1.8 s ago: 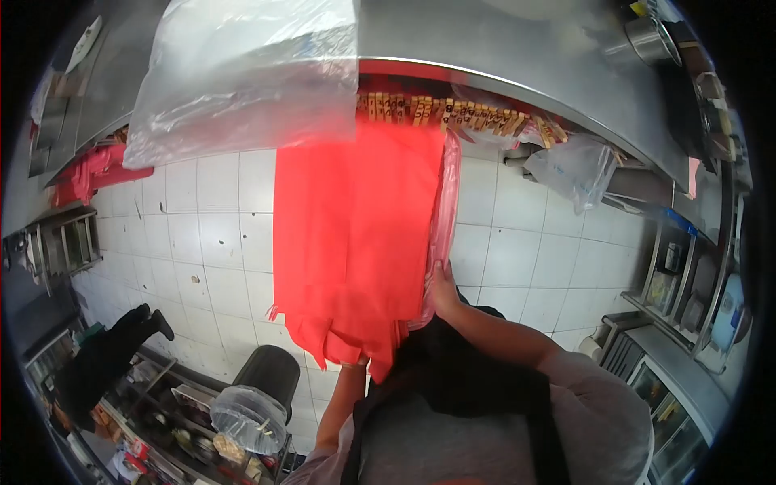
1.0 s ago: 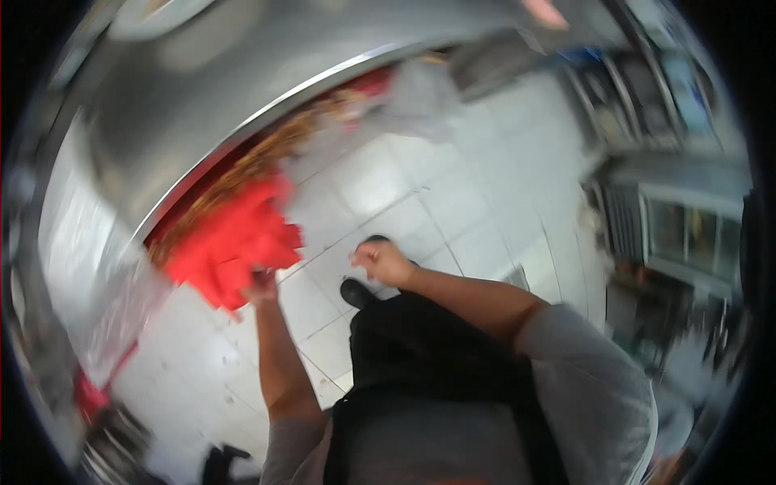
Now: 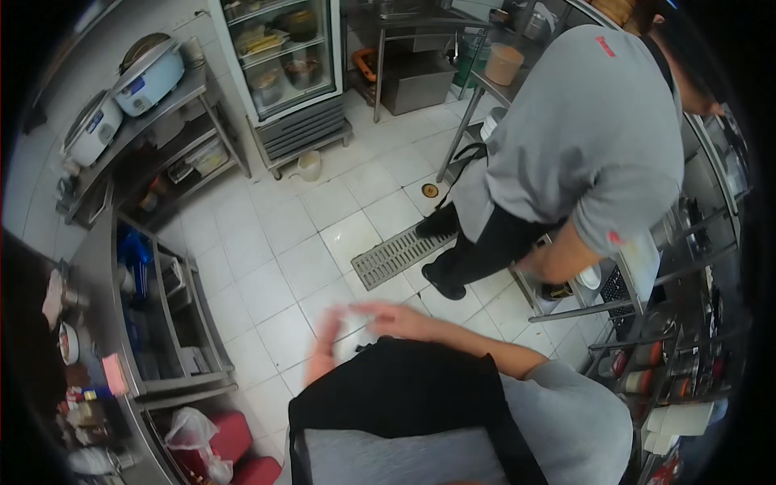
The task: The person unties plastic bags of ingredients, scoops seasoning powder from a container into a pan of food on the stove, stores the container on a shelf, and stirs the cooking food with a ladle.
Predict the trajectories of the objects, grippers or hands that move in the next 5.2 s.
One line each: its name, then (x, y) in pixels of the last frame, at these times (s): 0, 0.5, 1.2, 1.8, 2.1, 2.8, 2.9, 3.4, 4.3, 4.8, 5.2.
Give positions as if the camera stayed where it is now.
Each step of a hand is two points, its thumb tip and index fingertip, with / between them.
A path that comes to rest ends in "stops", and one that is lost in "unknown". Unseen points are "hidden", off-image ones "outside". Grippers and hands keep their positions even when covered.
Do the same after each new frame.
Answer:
plastic tub of seasoning powder: (503, 63) (503, 63) (503, 63) (504, 62) (505, 63) (477, 46) (467, 38) (423, 44) (437, 40) (429, 40) (436, 37)
grey cleaning rag: hidden hidden (545, 69) (545, 69) (545, 69) (545, 69) (545, 69) (545, 73) (517, 59) hidden hidden
left hand: (341, 341)/(333, 312) (318, 258)/(318, 253) (380, 66)/(382, 61) (503, 45)/(504, 50) (500, 46)/(505, 52) (464, 29)/(468, 34) (456, 23)/(457, 28) (421, 33)/(417, 35) (429, 31)/(425, 32) stops
right hand: (372, 329)/(360, 310) (438, 295)/(439, 298) (509, 98)/(512, 92) (527, 86)/(528, 89) (520, 112)/(522, 114) (534, 68)/(534, 70) (541, 61)/(541, 63) (540, 69)/(547, 73) (535, 52)/(538, 52) (419, 5)/(416, 4) (418, 8)/(415, 8)

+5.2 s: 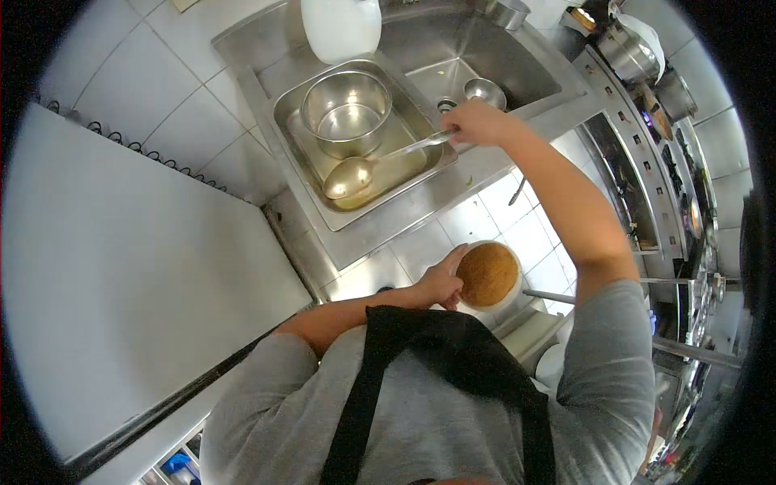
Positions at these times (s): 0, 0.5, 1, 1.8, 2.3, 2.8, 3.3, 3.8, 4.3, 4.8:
plastic tub of seasoning powder: (489, 275) (531, 239) (570, 197) (652, 150) (660, 139) (663, 127) stops
long metal ladle spoon: (383, 161) (412, 157) (575, 82) (669, 156) (675, 150) (673, 140) (679, 130) (672, 121) (677, 131) (678, 124)
left hand: (458, 289)/(461, 247) (521, 246)/(510, 218) (574, 200)/(560, 176) (652, 147)/(644, 134) (663, 136)/(655, 127) (667, 126)/(657, 116) (673, 129)/(664, 119) (669, 132)/(659, 123) stops
right hand: (458, 138)/(448, 131) (499, 184)/(489, 175) (620, 140)/(615, 133) (682, 187)/(682, 174) (689, 170)/(687, 160) (687, 151)/(684, 146) (693, 143)/(690, 138) (680, 133)/(678, 128) (687, 145)/(685, 140) (691, 140)/(689, 134)

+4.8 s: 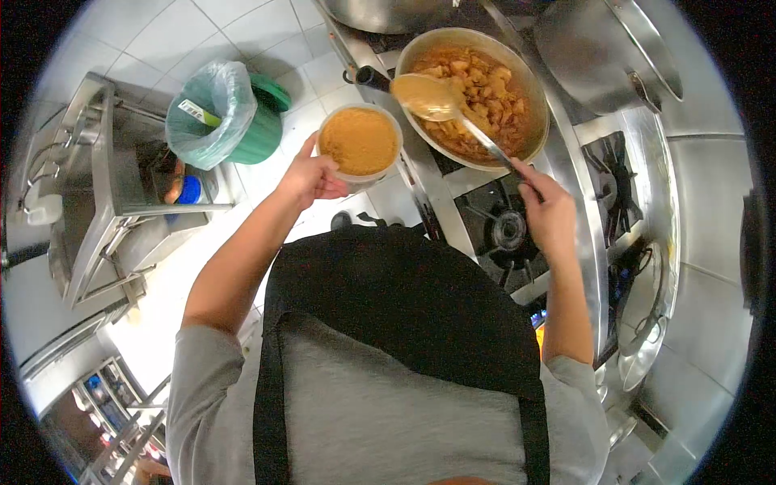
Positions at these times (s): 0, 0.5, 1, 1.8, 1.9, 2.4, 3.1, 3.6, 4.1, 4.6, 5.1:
plastic tub of seasoning powder: (360, 143) (360, 150) (362, 148) (349, 141) (348, 139) (361, 143) (357, 145) (368, 152) (369, 141) (358, 142) (335, 150)
long metal ladle spoon: (461, 120) (408, 158) (409, 162) (514, 86) (530, 92) (543, 136) (474, 102) (409, 167) (425, 148) (512, 103) (547, 103)
left hand: (334, 164)/(317, 136) (335, 168)/(321, 137) (335, 171)/(321, 135) (323, 164)/(306, 138) (324, 163)/(307, 138) (336, 163)/(320, 136) (330, 165)/(314, 139) (343, 169)/(330, 139) (343, 160)/(328, 128) (332, 160)/(317, 132) (309, 178)/(297, 148)
right hand: (526, 185)/(519, 160) (469, 203)/(453, 180) (480, 203)/(469, 181) (544, 118)/(538, 103) (559, 132)/(554, 115) (567, 180)/(566, 166) (530, 155)/(524, 134) (461, 203)/(449, 188) (490, 200)/(481, 182) (544, 147)/(537, 132) (569, 146)/(565, 130)

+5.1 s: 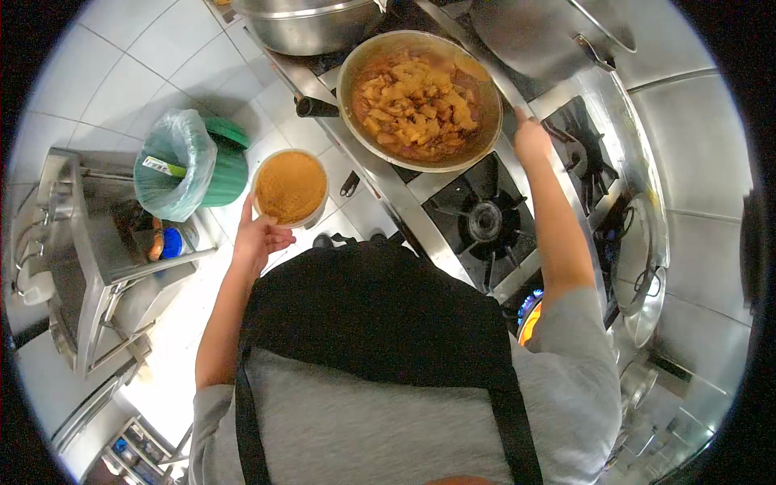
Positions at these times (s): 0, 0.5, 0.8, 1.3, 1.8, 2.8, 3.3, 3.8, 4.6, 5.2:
plastic tub of seasoning powder: (291, 188) (278, 193) (277, 187) (266, 196) (247, 207) (158, 368) (199, 483) outside stops
long metal ladle spoon: (495, 89) (464, 97) (458, 138) (463, 123) (451, 123) hidden hidden hidden hidden hidden
left hand: (272, 222)/(256, 193) (259, 229)/(244, 201) (256, 223)/(240, 195) (243, 231)/(231, 202) (225, 244)/(214, 217) (169, 408)/(162, 401) outside outside outside (343, 420)/(343, 419)
right hand: (525, 127)/(519, 112) (496, 151)/(489, 128) (488, 200)/(482, 172) (480, 166)/(476, 146) (479, 160)/(469, 144) (280, 120)/(307, 119) (118, 349)/(114, 342) (93, 383)/(89, 379) outside outside

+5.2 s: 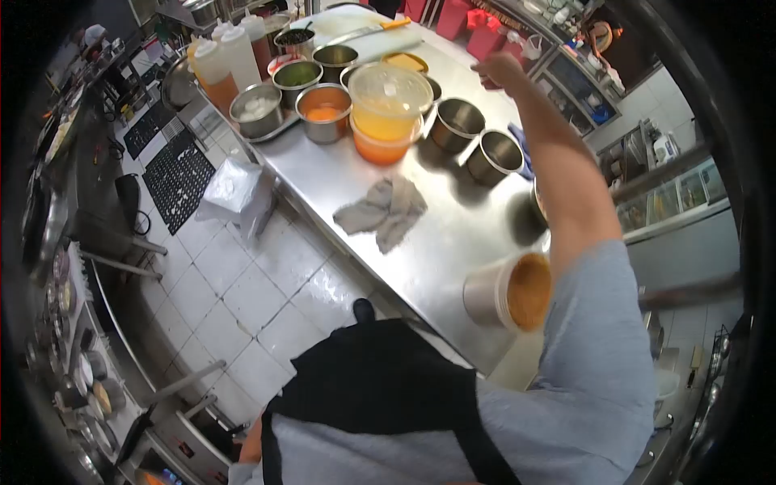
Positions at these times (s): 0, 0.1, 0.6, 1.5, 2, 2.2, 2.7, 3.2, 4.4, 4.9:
plastic tub of seasoning powder: (509, 292) (509, 292) (509, 292) (509, 292) (499, 295) (506, 296) (493, 299) (488, 344) (717, 313) (729, 256)
yellow tub lid: (405, 63) (405, 63) (405, 67) (585, 262) (539, 295) (543, 293) (527, 307) (520, 367) (736, 308) (743, 251)
left hand: (285, 394)/(286, 383) (268, 389)/(268, 379) (274, 381)/(268, 373) (315, 290)/(340, 256) (484, 311)/(530, 250) (492, 330)/(528, 258) (482, 349)/(505, 278) (472, 391)/(515, 344) (714, 323)/(717, 314) (727, 262)/(728, 254)
right hand: (464, 66)/(477, 74) (461, 64)/(472, 73) (423, 75)/(428, 78) (597, 275)/(610, 263) (505, 336)/(525, 271) (492, 301)/(534, 259) (476, 298)/(535, 267) (478, 388)/(538, 355) unknown

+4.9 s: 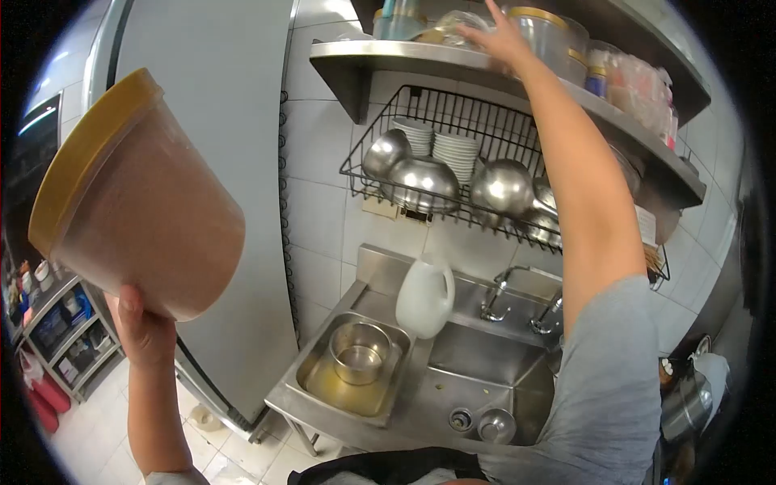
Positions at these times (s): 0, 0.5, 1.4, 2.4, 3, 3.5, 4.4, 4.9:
plastic tub of seasoning powder: (145, 206) (226, 54) outside hidden hidden hidden hidden hidden
yellow tub lid: (87, 158) (158, 21) hidden hidden hidden hidden hidden hidden
small clear bag of ingredients: (458, 28) outside hidden hidden hidden hidden hidden hidden
left hand: (117, 291)/(124, 238) (217, 52)/(212, 37) (489, 7)/outside unknown
right hand: (459, 30)/(488, 2) outside (683, 148)/(694, 141) unknown

